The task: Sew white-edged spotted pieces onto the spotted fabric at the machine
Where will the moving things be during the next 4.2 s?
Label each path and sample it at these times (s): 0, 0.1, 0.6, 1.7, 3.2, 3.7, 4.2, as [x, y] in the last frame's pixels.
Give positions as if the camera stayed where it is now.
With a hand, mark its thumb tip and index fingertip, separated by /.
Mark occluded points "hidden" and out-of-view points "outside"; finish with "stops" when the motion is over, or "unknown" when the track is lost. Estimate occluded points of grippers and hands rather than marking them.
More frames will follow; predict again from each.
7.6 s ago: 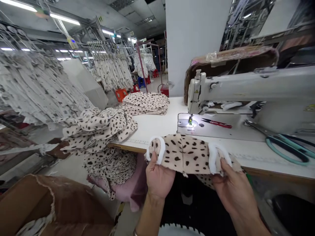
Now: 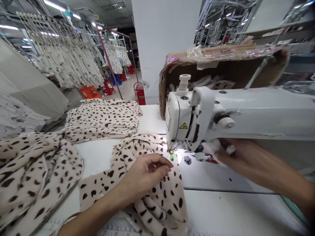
spotted fabric panel: [143, 180] [141, 180] [140, 177] [140, 177] [142, 169] [141, 169] [139, 170]
white-edged spotted ear piece: [218, 149] [206, 172] [172, 181] [170, 180] [170, 173] stops
left hand: [173, 168]/[176, 170] [178, 176]/[179, 164] [174, 168]/[168, 173] [179, 178]/[176, 169] [174, 167]/[173, 168] [173, 166]/[172, 168] [170, 168]/[170, 168]
right hand: [212, 151]/[214, 152] [204, 170]/[197, 162] [174, 185]/[169, 175] [176, 171]/[176, 180] unknown

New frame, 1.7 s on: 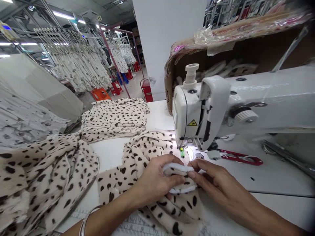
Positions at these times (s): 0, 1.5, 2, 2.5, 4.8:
spotted fabric panel: [150, 178] [151, 167] [150, 167] [149, 168] [150, 171]
white-edged spotted ear piece: [180, 178] [180, 171] stops
red thread snips: [240, 157] [240, 157] [240, 157] [240, 157] [212, 173]
left hand: [190, 177]/[186, 167] [184, 164]/[184, 166] [184, 164]/[182, 166] [181, 165]/[180, 165] [185, 176]/[185, 174]

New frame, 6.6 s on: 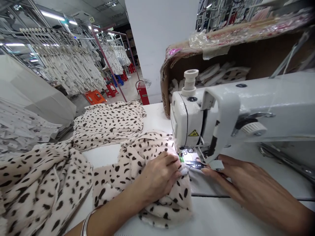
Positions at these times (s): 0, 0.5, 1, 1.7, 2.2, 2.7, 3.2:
spotted fabric panel: [147, 176] [147, 175] [147, 172] [147, 167] [142, 164] [140, 164] [139, 189]
white-edged spotted ear piece: [182, 169] [183, 169] [184, 166] [181, 160] [176, 159] [176, 162] [161, 174]
red thread snips: [204, 168] [199, 170] [200, 167] [199, 166] [220, 159] [234, 161] [234, 161]
left hand: [183, 170]/[181, 171] [176, 170]/[186, 169] [174, 169]/[185, 166] [180, 164]/[182, 165] [174, 159]/[176, 164] [171, 160]/[175, 163] [157, 170]/[165, 163]
right hand: [208, 167]/[214, 177] [206, 168]/[209, 176] [204, 166]/[213, 175] [203, 166]/[212, 174] [214, 163]/[213, 169] [198, 181]/[191, 183] [193, 188]/[187, 182]

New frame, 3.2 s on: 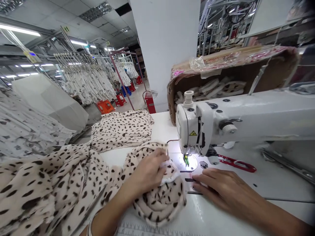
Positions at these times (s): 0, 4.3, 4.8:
spotted fabric panel: [150, 184] [167, 195] [170, 193]
white-edged spotted ear piece: [169, 172] hidden [163, 146]
left hand: [166, 167]/[172, 163] [180, 169]/[181, 157] [173, 167]/[187, 174]

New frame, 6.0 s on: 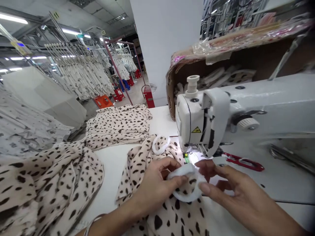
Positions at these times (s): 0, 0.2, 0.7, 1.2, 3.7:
spotted fabric panel: [160, 191] [160, 191] [160, 191] [160, 191] [154, 183]
white-edged spotted ear piece: [186, 183] [182, 184] [184, 188] [186, 193] [186, 179]
left hand: [191, 177]/[183, 174] [188, 173]/[182, 179] [191, 177]/[188, 185] [196, 185]/[191, 174] [187, 168]/[186, 175]
right hand: [197, 180]/[193, 167] [189, 184]/[185, 177] [193, 187]/[188, 179] [196, 181]/[193, 188] [202, 208]/[196, 215]

